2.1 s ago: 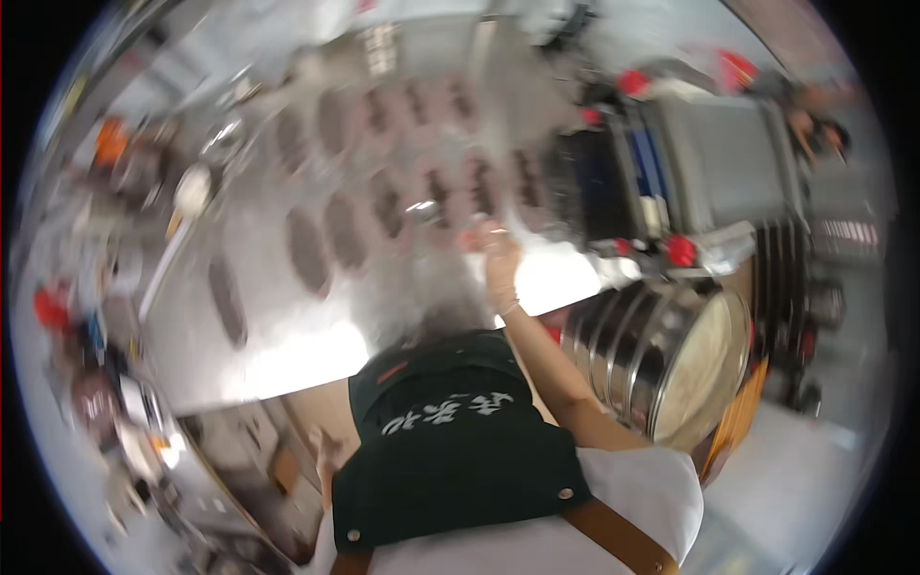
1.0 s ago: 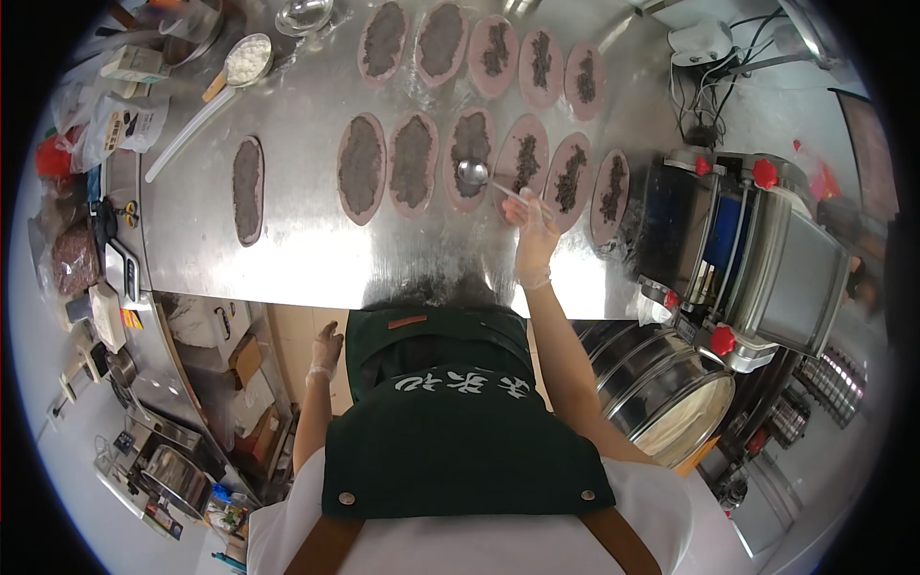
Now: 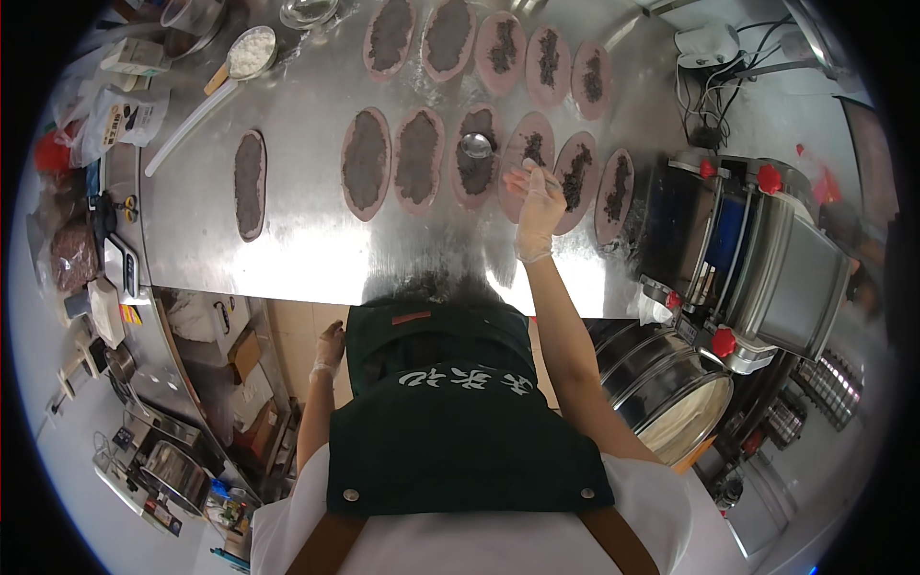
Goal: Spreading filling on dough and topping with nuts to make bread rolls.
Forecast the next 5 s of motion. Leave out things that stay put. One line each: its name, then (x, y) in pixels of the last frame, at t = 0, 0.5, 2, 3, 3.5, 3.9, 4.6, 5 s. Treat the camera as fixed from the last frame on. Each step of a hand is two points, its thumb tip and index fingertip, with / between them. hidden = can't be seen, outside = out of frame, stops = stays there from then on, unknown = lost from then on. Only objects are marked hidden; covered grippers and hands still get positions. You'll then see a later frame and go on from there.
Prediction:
small metal spoon: (497, 157) (509, 200) (515, 164) (509, 131) (498, 180) (565, 187) (555, 150) (553, 147)
left hand: (342, 329)/(342, 320) (342, 324)/(343, 316) (339, 321)/(341, 313) (379, 364)/(380, 356) (354, 333)/(352, 323) (352, 331)/(351, 322) (384, 338)/(383, 329) (385, 339)/(384, 330)
right hand: (540, 177)/(529, 171) (542, 212)/(532, 206) (556, 185)/(542, 178) (549, 139)/(536, 137) (538, 191)/(527, 185) (599, 209)/(589, 202) (597, 164)/(584, 159) (590, 158)/(578, 155)

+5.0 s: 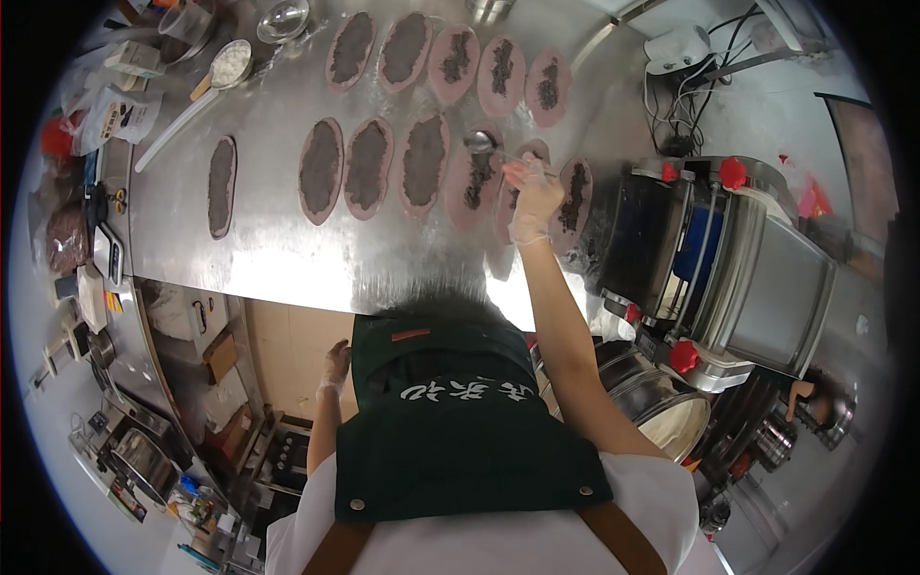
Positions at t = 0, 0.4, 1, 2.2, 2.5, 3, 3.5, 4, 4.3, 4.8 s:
small metal spoon: (502, 154) (505, 162) (501, 183) (491, 197) (493, 184) (515, 182) (502, 223) (495, 208) (495, 187) (506, 195)
right hand: (539, 164)/(528, 162) (545, 175)/(533, 173) (534, 198)/(526, 192) (526, 210)/(516, 205) (528, 194)/(519, 189) (552, 200)/(540, 193) (537, 236)/(526, 231) (529, 218)/(518, 212) (530, 198)/(520, 192) (544, 209)/(534, 202)

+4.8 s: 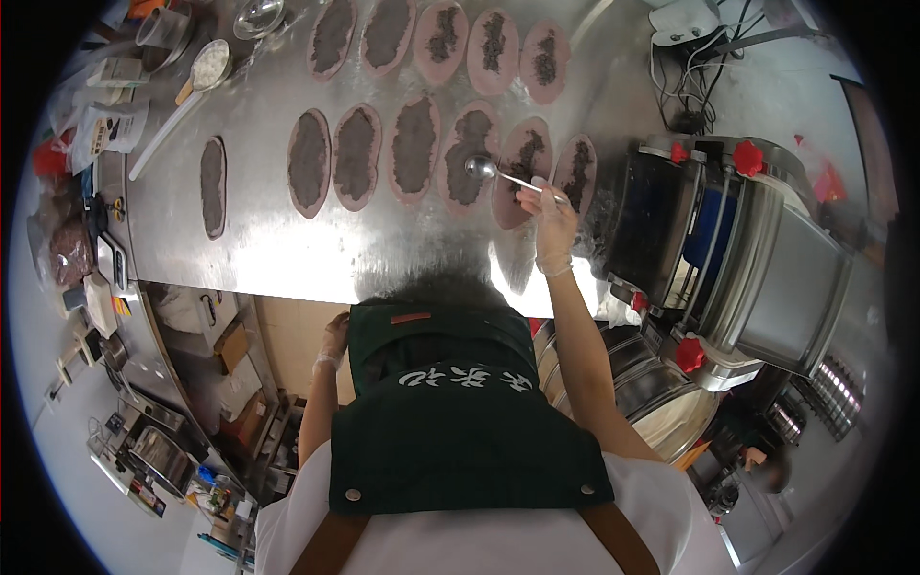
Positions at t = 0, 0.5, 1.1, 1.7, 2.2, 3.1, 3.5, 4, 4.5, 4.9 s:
small metal spoon: (507, 177) (511, 153) (505, 162) (505, 136) (514, 140) (503, 188) (541, 186) (553, 170) (560, 155) (552, 166)
right hand: (548, 191)/(537, 184) (553, 167)/(542, 160) (549, 172)/(535, 169) (546, 144)/(534, 140) (551, 150)/(542, 150) (545, 201)/(534, 197) (582, 210)/(570, 203) (594, 191)/(583, 185) (599, 175)/(587, 168) (585, 177)/(576, 175)

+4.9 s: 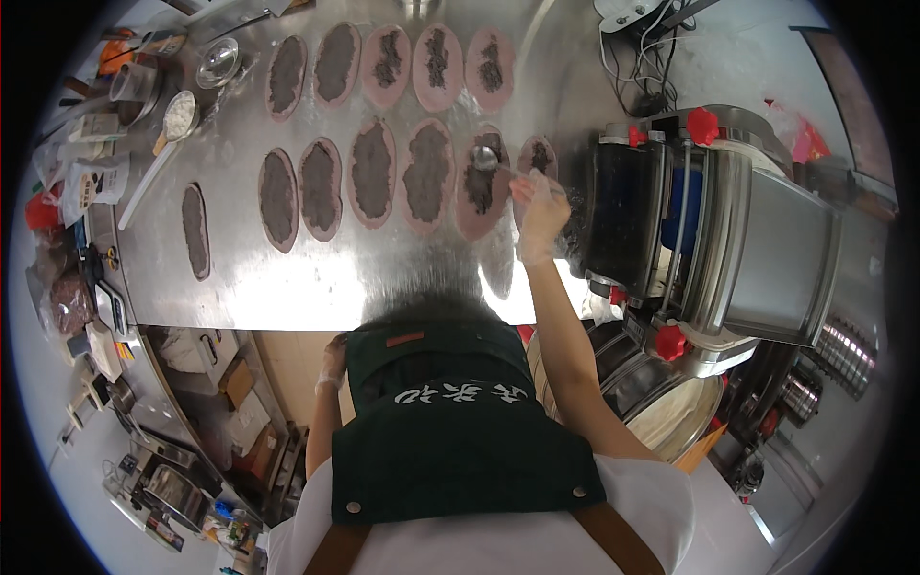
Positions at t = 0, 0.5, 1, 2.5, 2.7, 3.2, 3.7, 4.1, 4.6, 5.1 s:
small metal spoon: (507, 170) (510, 193) (511, 196) (508, 165) (508, 184) (512, 214) (504, 213) (507, 225) (512, 234) (511, 210)
right hand: (542, 174)/(534, 174) (551, 211)/(539, 206) (548, 213)/(539, 206) (545, 179)/(536, 173) (548, 199)/(537, 195) (547, 233)/(537, 227) (539, 227)/(530, 220) (542, 238)/(533, 231) (550, 242)/(541, 235) (549, 223)/(540, 217)

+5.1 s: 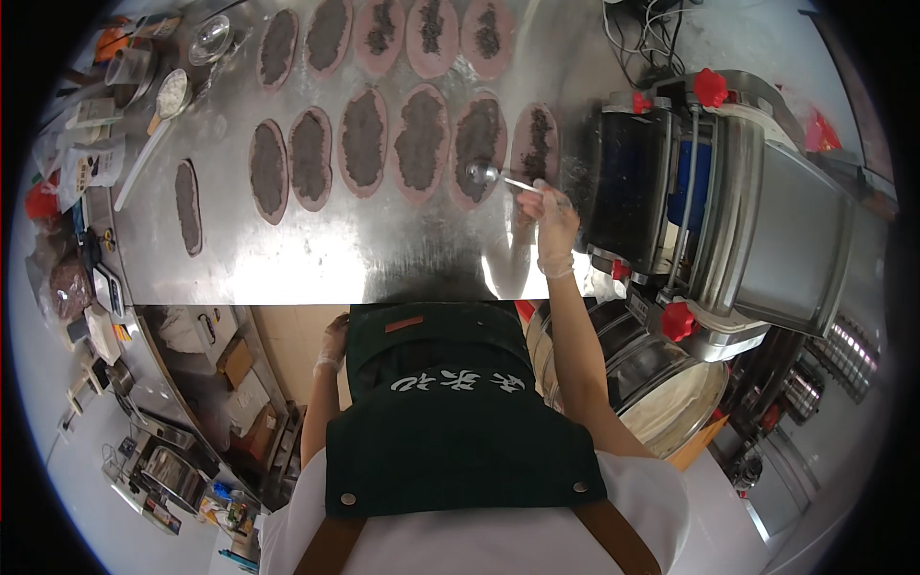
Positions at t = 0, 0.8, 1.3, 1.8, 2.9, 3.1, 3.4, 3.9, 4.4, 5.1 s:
small metal spoon: (509, 180) (509, 172) (513, 153) (510, 123) (496, 189) (517, 137) (510, 176) (500, 199) (502, 180) (492, 172)
right hand: (548, 193)/(539, 188) (550, 181)/(539, 174) (556, 165)/(544, 160) (545, 132)/(538, 132) (541, 192)/(530, 189) (560, 158)/(547, 153) (551, 195)/(541, 188) (539, 223)/(529, 216) (544, 199)/(532, 193) (532, 180)/(522, 173)

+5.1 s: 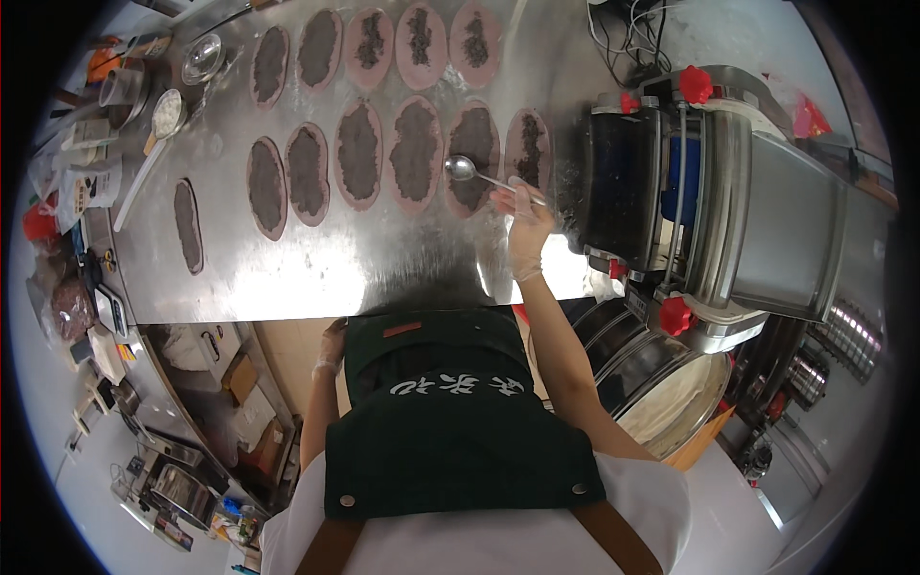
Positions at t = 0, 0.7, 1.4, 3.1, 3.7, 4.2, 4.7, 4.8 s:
small metal spoon: (487, 180) (501, 160) (553, 156) (547, 182) (548, 208) (552, 188) (559, 167) (551, 173)
right hand: (526, 186)/(516, 179) (537, 170)/(528, 167) (588, 180)/(578, 173) (585, 201)/(576, 194) (581, 227)/(572, 219) (585, 208)/(575, 200) (591, 194)/(581, 186) (585, 190)/(574, 183)

